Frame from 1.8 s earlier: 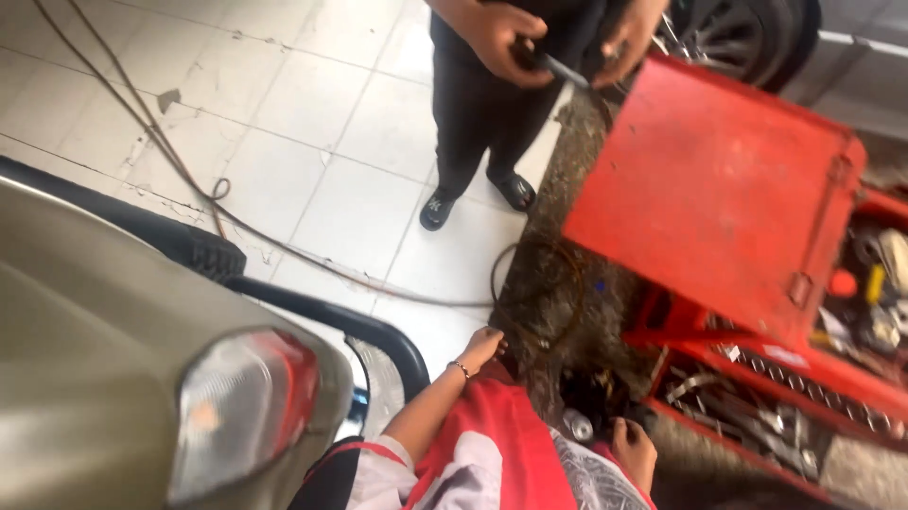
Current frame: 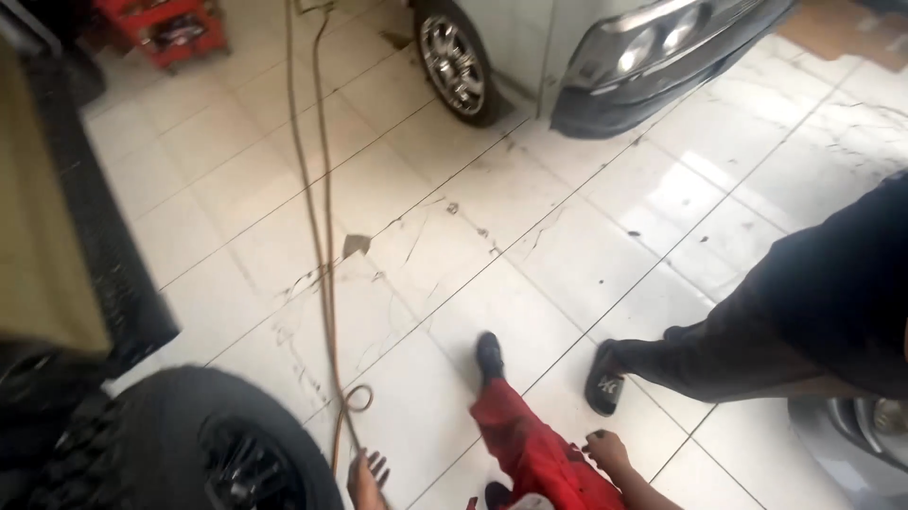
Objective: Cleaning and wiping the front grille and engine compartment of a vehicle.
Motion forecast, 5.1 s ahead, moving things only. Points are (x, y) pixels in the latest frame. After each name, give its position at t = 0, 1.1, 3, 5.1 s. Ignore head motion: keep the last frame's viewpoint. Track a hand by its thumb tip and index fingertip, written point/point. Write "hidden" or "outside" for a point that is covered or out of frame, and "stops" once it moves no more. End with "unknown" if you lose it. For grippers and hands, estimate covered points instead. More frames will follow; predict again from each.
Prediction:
left hand: (367, 447)/(371, 442) (400, 325)/(404, 327) (270, 67)/(269, 74) (107, 36)/(105, 40)
right hand: (586, 420)/(584, 425) (520, 245)/(517, 250) (377, 34)/(372, 46) unknown

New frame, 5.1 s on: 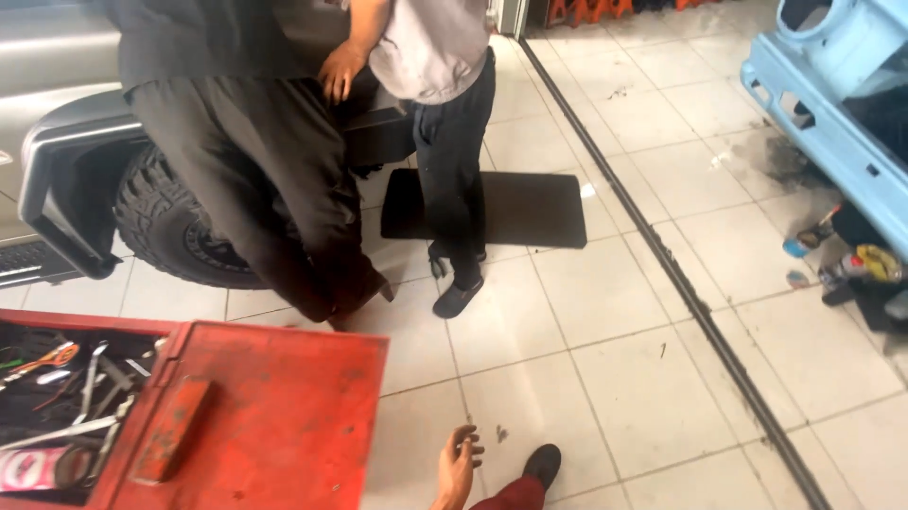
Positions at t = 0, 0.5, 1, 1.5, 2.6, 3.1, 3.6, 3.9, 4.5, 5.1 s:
left hand: (467, 438)/(475, 427) (513, 270)/(520, 265) (363, 291)/(366, 289) (352, 201)/(355, 199) (152, 144)/(148, 142) (116, 118)/(98, 110) (95, 121)/(76, 122) (98, 143)/(75, 147) (98, 141)/(72, 147) (92, 139)/(67, 145)

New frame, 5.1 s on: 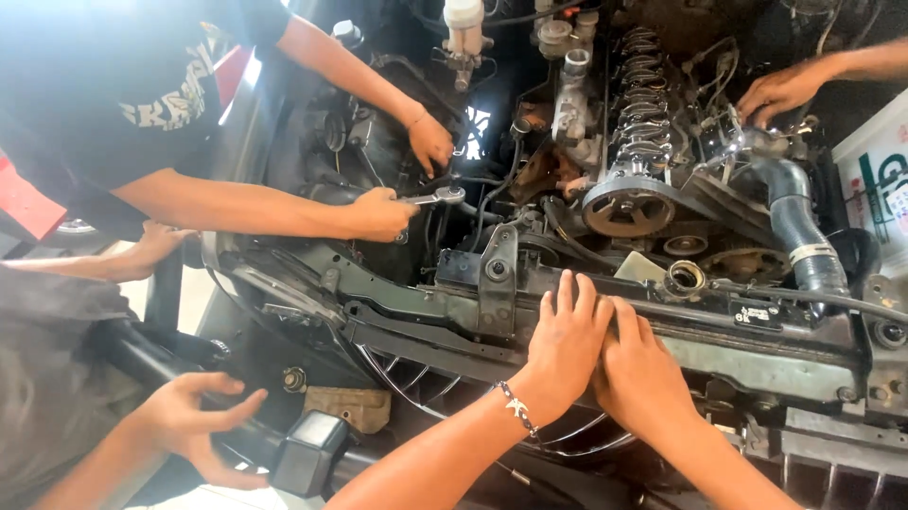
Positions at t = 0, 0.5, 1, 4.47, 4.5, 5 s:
left hand: (584, 340)/(594, 292) (582, 333)/(592, 289) (583, 339)/(600, 296) outside outside outside
right hand: (600, 370)/(598, 315) (595, 363)/(603, 322) (595, 370)/(607, 331) (46, 278)/(59, 280) (26, 270)/(41, 269) (19, 205)/(26, 214)

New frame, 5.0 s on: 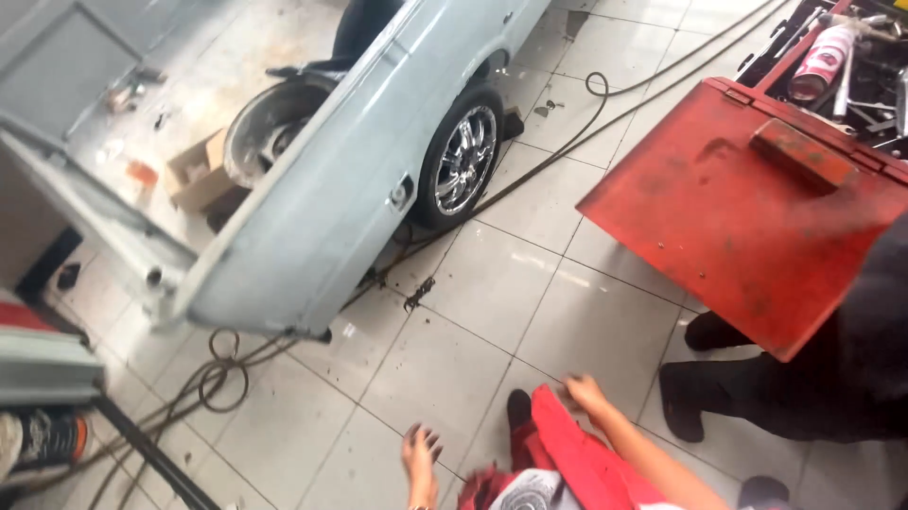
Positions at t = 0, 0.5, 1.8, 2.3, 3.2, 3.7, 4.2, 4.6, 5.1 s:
left hand: (420, 430)/(419, 421) (381, 332)/(391, 335) (298, 310)/(309, 319) (480, 164)/(490, 168) outside outside outside outside outside
right hand: (564, 377)/(560, 385) (455, 326)/(454, 329) (468, 379)/(470, 373) (567, 361)/(567, 356) (823, 66)/(814, 67) outside outside outside outside

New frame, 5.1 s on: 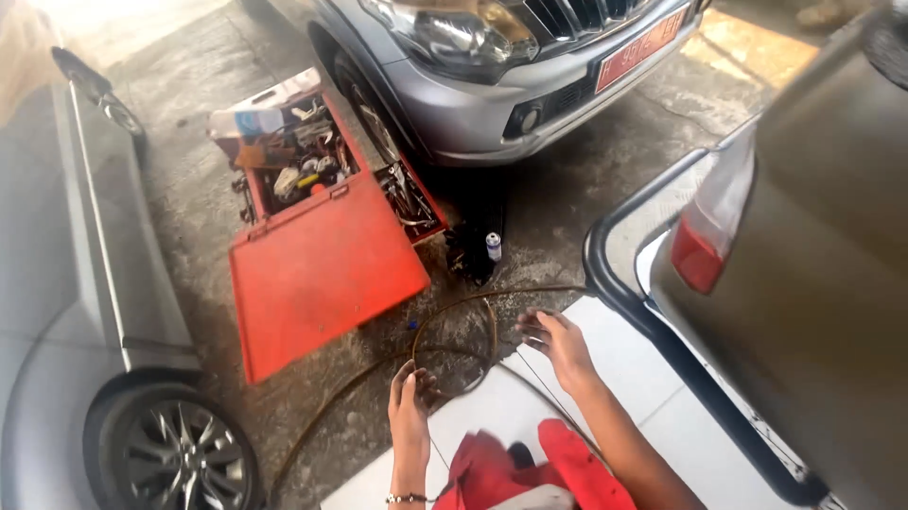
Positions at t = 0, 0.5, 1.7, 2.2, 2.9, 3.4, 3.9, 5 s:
left hand: (411, 383)/(415, 368) (451, 201)/(455, 197) outside outside outside stops
right hand: (543, 325)/(530, 323) (510, 149)/(498, 154) outside outside outside outside stops

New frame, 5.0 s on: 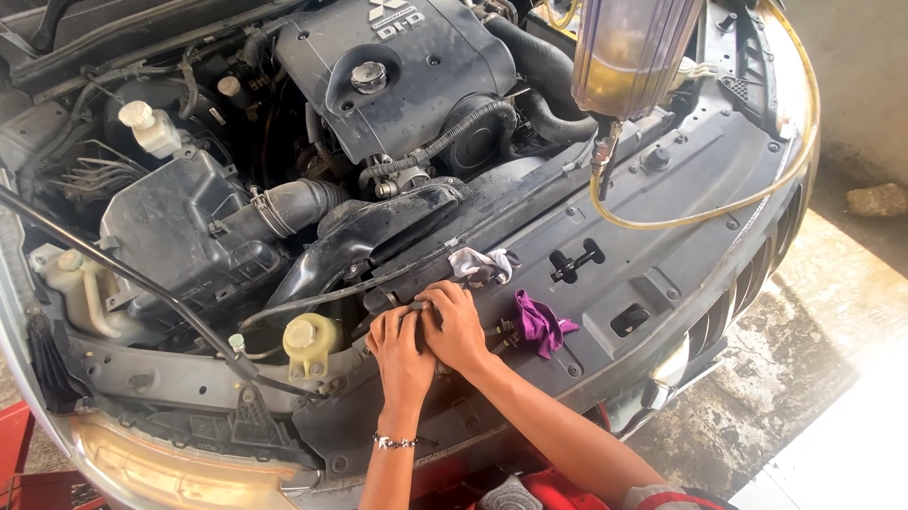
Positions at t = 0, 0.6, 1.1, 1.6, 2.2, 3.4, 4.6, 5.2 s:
right hand: (426, 307)/(421, 299) (432, 306)/(427, 299) (430, 313)/(425, 303) (426, 318)/(421, 301) (430, 318)/(424, 298) (426, 325)/(421, 305) stops

